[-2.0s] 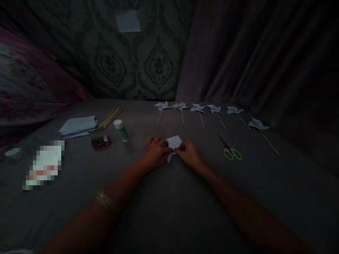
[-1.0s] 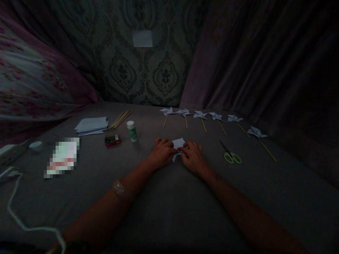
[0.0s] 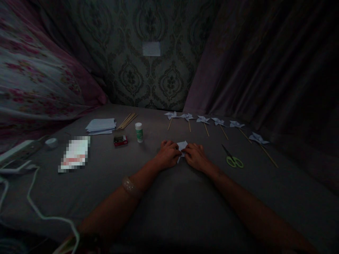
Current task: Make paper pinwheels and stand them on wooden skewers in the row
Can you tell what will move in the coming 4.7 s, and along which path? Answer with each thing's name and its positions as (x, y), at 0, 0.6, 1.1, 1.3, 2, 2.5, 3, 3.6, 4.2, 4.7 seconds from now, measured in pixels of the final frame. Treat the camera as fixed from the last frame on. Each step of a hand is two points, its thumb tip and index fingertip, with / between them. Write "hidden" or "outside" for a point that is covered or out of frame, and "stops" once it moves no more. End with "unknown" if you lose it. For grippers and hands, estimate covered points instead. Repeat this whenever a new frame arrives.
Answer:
left hand: (179, 156)/(182, 157) (177, 153)/(180, 153) (175, 149)/(178, 149) (176, 149)/(177, 149) (184, 155)/(186, 155) (181, 157)/(185, 154) (182, 155)/(184, 156) (181, 154)/(183, 155) (180, 158)/(184, 158) (179, 153)/(183, 153)
right hand: (186, 154)/(181, 153) (185, 154)/(180, 155) (189, 147)/(183, 146) (196, 144)/(195, 145) (197, 153)/(191, 151) (192, 157)/(190, 157) (191, 156)/(189, 157) (192, 157)/(188, 154) (189, 161)/(188, 161) (189, 161)/(187, 161)

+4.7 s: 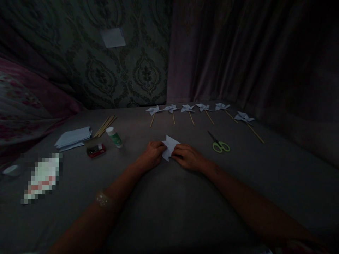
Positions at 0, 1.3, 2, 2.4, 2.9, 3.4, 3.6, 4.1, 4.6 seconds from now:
left hand: (162, 151)/(168, 150) (160, 152)/(165, 151) (163, 156)/(167, 155) stops
right hand: (173, 158)/(171, 158) (172, 158)/(171, 159) (169, 158)/(169, 160) (171, 154)/(171, 156) (171, 152)/(172, 154) (171, 152)/(172, 155) (171, 152)/(172, 155) (170, 152)/(171, 155) (175, 153)/(168, 151)

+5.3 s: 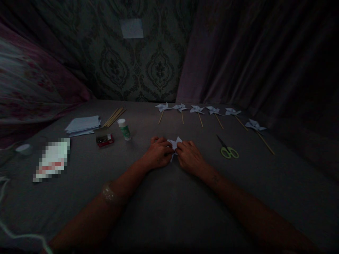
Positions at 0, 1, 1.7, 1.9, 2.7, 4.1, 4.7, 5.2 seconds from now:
left hand: (171, 155)/(175, 155) (164, 141)/(167, 140) (172, 147)/(169, 146) (172, 151)/(170, 146) (162, 141)/(166, 140) (172, 151)/(174, 151) (172, 153)/(173, 153) (171, 154)/(174, 153)
right hand: (177, 153)/(176, 155) (179, 151)/(176, 151) (196, 146)/(189, 143) (196, 149)/(187, 146) (183, 154)/(179, 150) (179, 158)/(178, 159) (177, 160)/(178, 161) (178, 156)/(178, 157)

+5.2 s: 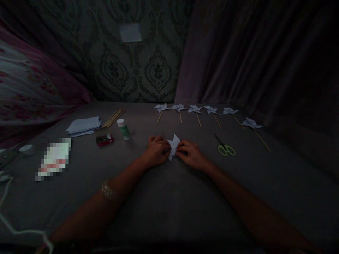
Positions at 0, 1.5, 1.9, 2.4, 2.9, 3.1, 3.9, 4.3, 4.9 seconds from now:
left hand: (169, 152)/(172, 152) (169, 152)/(172, 152) (169, 153)/(173, 152) (169, 153)/(174, 153) (169, 153)/(173, 153) (169, 154)/(174, 153) (171, 150)/(186, 139) (169, 144)/(178, 135) (167, 152)/(170, 152)
right hand: (176, 154)/(175, 155) (176, 149)/(177, 151) (176, 149)/(178, 152) (175, 149)/(177, 151) (180, 147)/(176, 147) (179, 150)/(173, 149) (175, 152)/(170, 151) (174, 151)/(175, 152) (175, 153)/(173, 153)

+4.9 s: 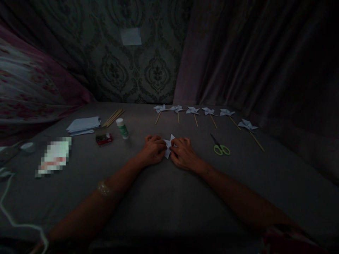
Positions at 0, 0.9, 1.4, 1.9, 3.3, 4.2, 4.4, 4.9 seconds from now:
left hand: (164, 151)/(167, 151) (163, 149)/(167, 147) (163, 148)/(168, 144) (162, 147)/(167, 143) (159, 143)/(164, 142) (159, 143)/(163, 142) (161, 144)/(164, 144) (165, 148)/(169, 149)
right hand: (172, 152)/(170, 152) (173, 151)/(169, 149) (169, 151)/(168, 153) (169, 149)/(170, 154) (178, 141)/(172, 146) (176, 152)/(172, 150) (173, 150)/(172, 150) (172, 148)/(172, 150)

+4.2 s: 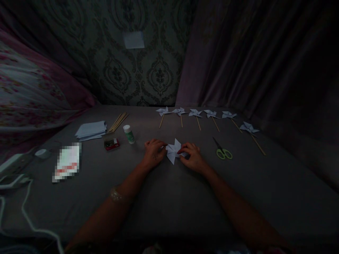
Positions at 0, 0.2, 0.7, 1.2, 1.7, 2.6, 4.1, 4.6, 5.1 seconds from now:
left hand: (165, 148)/(168, 147) (167, 149)/(170, 149) (171, 153)/(174, 153) (145, 134)/(147, 134) (102, 141)/(105, 140) (103, 148)/(108, 144) (111, 145)/(113, 147) unknown
right hand: (181, 156)/(178, 155) (179, 155)/(177, 155) (178, 152)/(177, 154) (184, 148)/(183, 149) (186, 148)/(186, 148) (186, 151)/(185, 150) stops

